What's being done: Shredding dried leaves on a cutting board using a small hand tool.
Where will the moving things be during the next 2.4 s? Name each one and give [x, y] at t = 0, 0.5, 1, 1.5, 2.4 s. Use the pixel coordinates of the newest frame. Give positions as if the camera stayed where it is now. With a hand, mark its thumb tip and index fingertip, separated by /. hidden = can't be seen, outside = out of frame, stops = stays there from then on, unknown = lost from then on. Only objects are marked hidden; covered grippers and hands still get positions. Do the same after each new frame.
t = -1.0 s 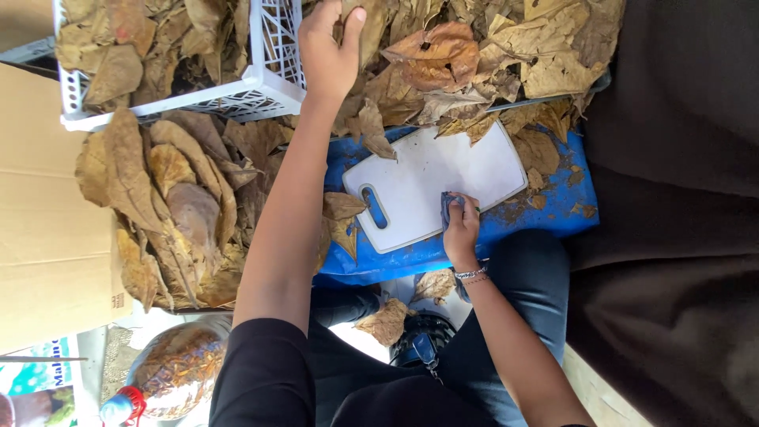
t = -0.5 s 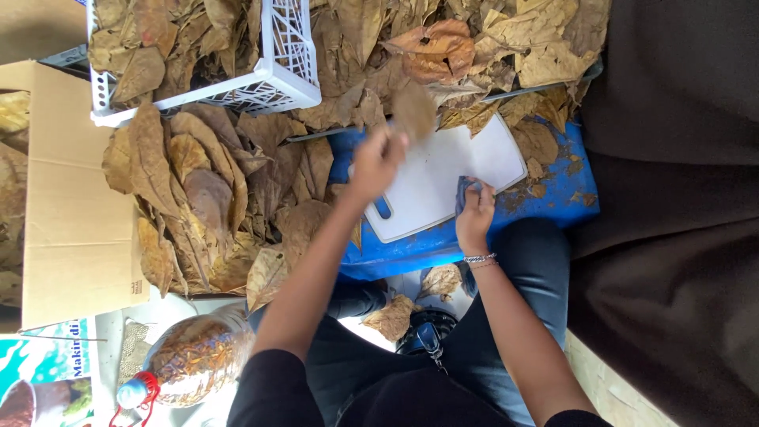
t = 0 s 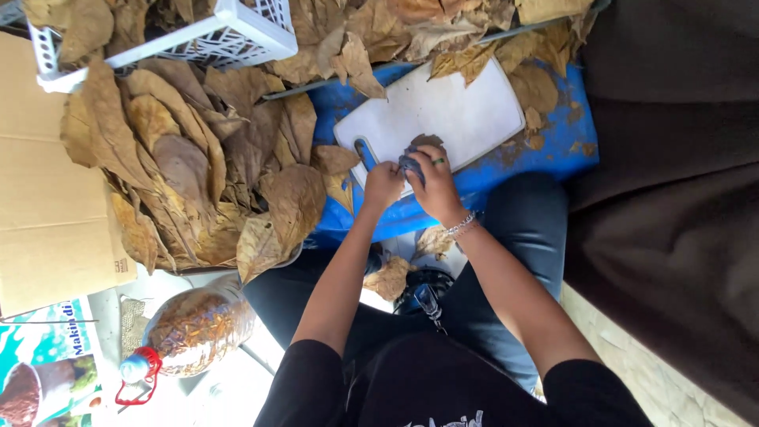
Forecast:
small dark blue hand tool: [410, 165] [443, 126] [424, 136] stops
right hand: [406, 167]/[407, 151] [436, 135]/[439, 122] [422, 148]/[422, 133] stops

